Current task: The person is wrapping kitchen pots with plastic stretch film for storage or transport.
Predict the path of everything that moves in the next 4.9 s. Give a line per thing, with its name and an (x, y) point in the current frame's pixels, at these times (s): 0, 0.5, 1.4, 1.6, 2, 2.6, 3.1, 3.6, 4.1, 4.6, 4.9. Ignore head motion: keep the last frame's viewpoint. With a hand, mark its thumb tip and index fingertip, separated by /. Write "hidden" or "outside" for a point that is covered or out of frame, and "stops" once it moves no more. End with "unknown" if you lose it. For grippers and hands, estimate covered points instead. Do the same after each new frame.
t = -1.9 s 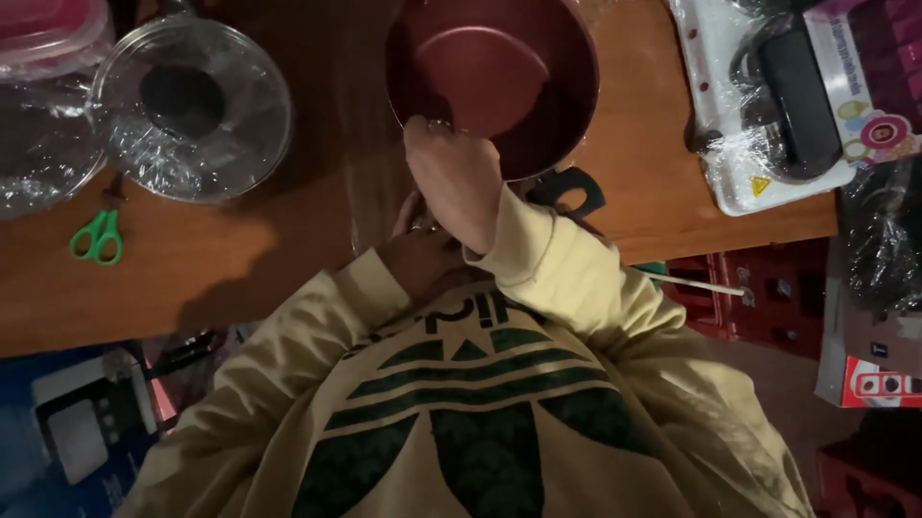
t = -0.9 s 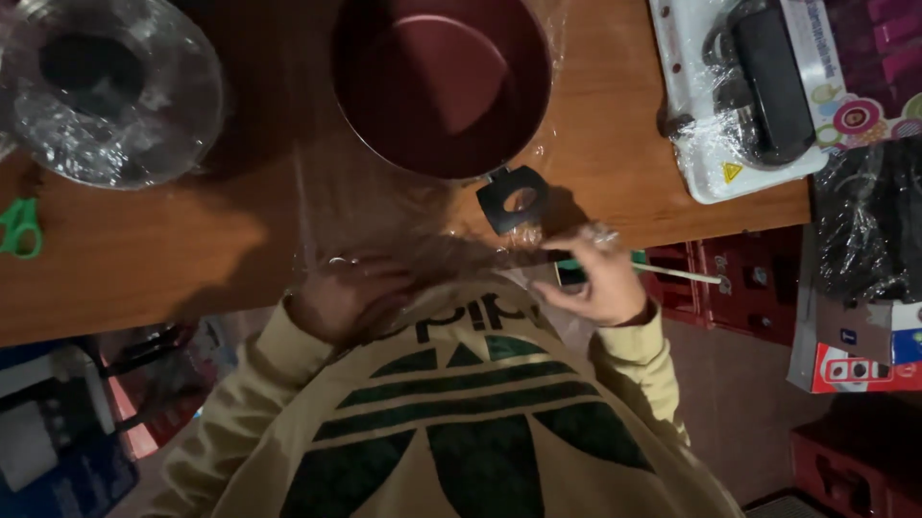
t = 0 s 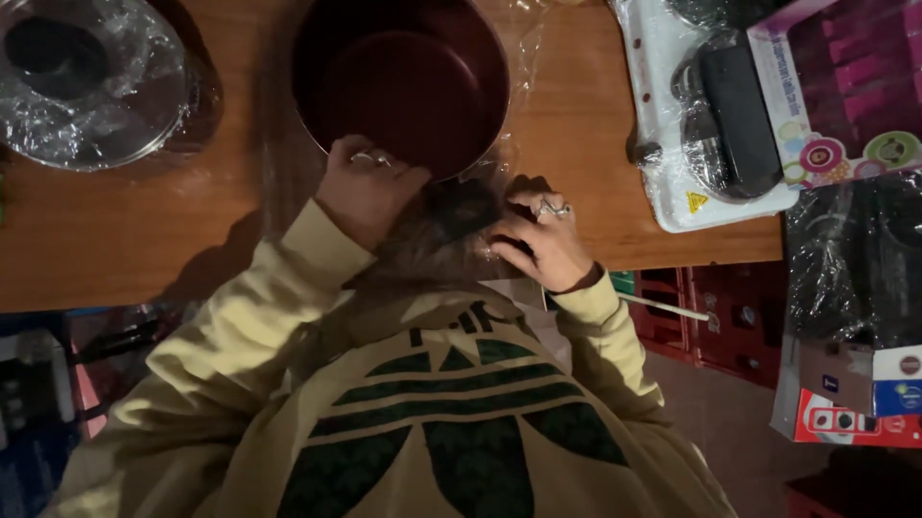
sheet of clear stretch film: (418, 216) (426, 219) (384, 198) (386, 201) (394, 197) (404, 199) (407, 201) (409, 194) (407, 192) (414, 197) (417, 197)
left hand: (399, 192)/(418, 174) (357, 197)/(374, 189) (343, 290)/(359, 266) (353, 290)/(363, 267) (348, 294)/(363, 269) (339, 296)/(353, 278) (342, 293)/(362, 271) (343, 289)/(359, 265) (354, 287)/(372, 257) (379, 282)/(398, 260) (359, 275)/(390, 254)
right hand: (496, 247)/(499, 228) (507, 257)/(499, 237) (525, 263)/(529, 243) (529, 189)/(540, 180) (525, 155)/(536, 153) (559, 169)/(573, 161) (487, 270)/(470, 259) (481, 269)/(468, 255) (500, 273)/(488, 259) (501, 260)/(502, 247) (508, 259)/(514, 249)

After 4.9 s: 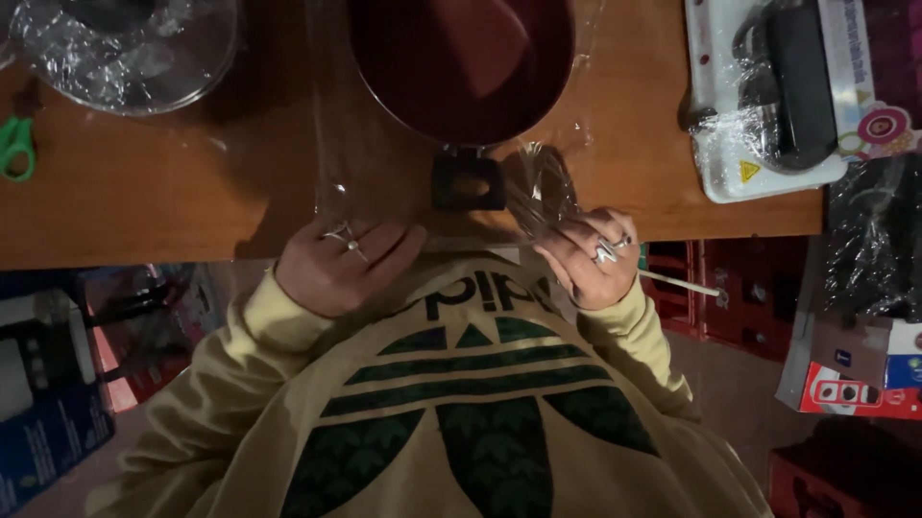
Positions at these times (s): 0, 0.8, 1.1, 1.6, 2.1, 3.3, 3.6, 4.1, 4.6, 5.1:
dark red pot with black handles: (461, 43) (492, 71) (480, 73) (506, 54) (525, 11) (536, 9) stops
sheet of clear stretch film: (447, 173) (460, 203) (454, 203) (456, 196) (467, 185) (473, 149) (492, 144) (487, 123) (487, 142) (483, 156)
left hand: (382, 252)/(416, 231) (437, 290)/(436, 273) (433, 295)/(434, 278) (445, 298)/(469, 278) (442, 298)/(444, 294) (465, 202)/(480, 190) (421, 142)/(433, 134) (387, 37)/(392, 22) (469, 240)/(486, 185) (461, 209)/(486, 181)
right hand: (536, 243)/(544, 233) (525, 185)/(518, 136) (530, 191)/(525, 187) (544, 168)/(538, 170) (544, 128)/(553, 128) (536, 227)/(546, 220) (625, 175)/(615, 168) (632, 110)/(629, 109) (669, 111)/(686, 90) (523, 209)/(511, 171)

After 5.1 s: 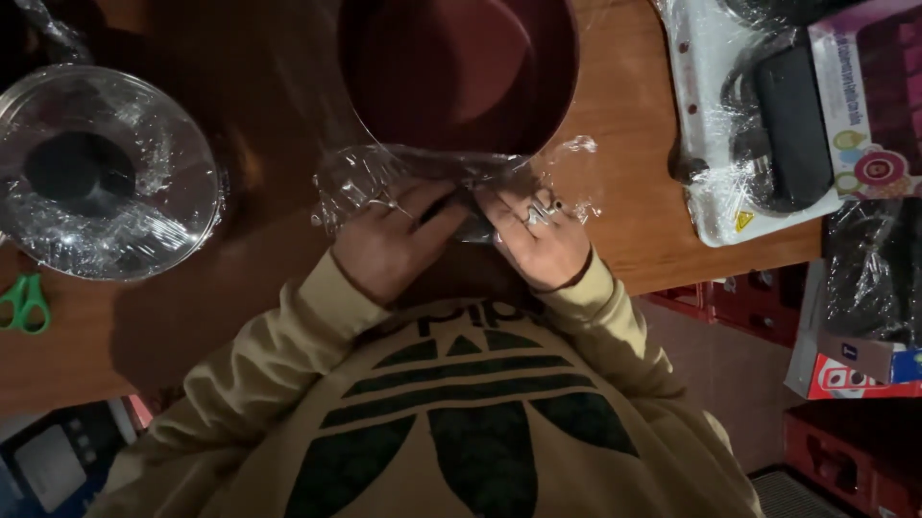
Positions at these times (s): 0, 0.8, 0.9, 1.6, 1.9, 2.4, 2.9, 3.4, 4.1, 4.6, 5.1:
sheet of clear stretch film: (455, 180) (456, 198) (456, 198) (453, 193) (452, 192) (457, 192) (454, 193) (443, 193) (451, 200) (472, 207) (469, 196)
left hand: (439, 235)/(459, 206) (412, 230)/(425, 188) (401, 218)/(422, 188) (359, 204)/(379, 168) (394, 260)/(367, 164) (408, 217)/(419, 183) (405, 227)/(404, 191) (438, 235)/(452, 198) (424, 240)/(412, 182) (444, 204)/(421, 116) (439, 263)/(462, 184)
right hand: (503, 223)/(485, 191) (501, 219)/(497, 202) (504, 222)/(501, 204) (513, 219)/(522, 199) (510, 248)/(541, 177) (506, 212)/(507, 209) (512, 213)/(509, 202) (466, 240)/(464, 196) (463, 258)/(486, 192) (557, 156)/(592, 79) (518, 236)/(544, 107)

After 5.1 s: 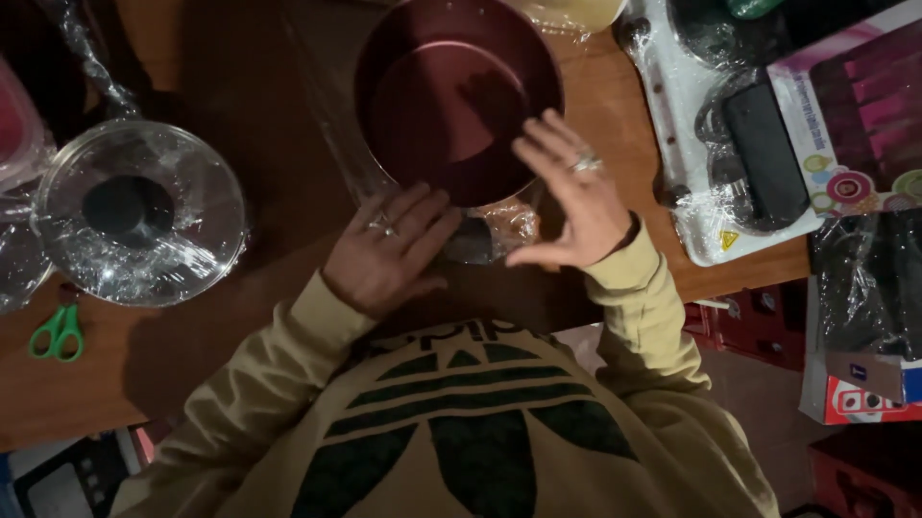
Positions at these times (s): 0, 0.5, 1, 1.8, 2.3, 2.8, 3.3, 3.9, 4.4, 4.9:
sheet of clear stretch film: (461, 224) (458, 224) (453, 243) stops
left hand: (437, 288)/(453, 214) (436, 247)/(442, 186) (425, 252)/(436, 212) (414, 263)/(434, 234) (412, 263)/(424, 232) (414, 277)/(416, 224) (441, 279)/(452, 230) (438, 266)/(440, 228) (414, 254)/(433, 226) (415, 258)/(431, 224)
right hand: (508, 259)/(523, 142) (461, 277)/(466, 187) (462, 269)/(469, 212) (502, 252)/(481, 231) (495, 255)/(490, 237) (508, 258)/(507, 218) (480, 263)/(475, 230) (497, 263)/(477, 229) (495, 260)/(486, 233) (491, 251)/(489, 239)

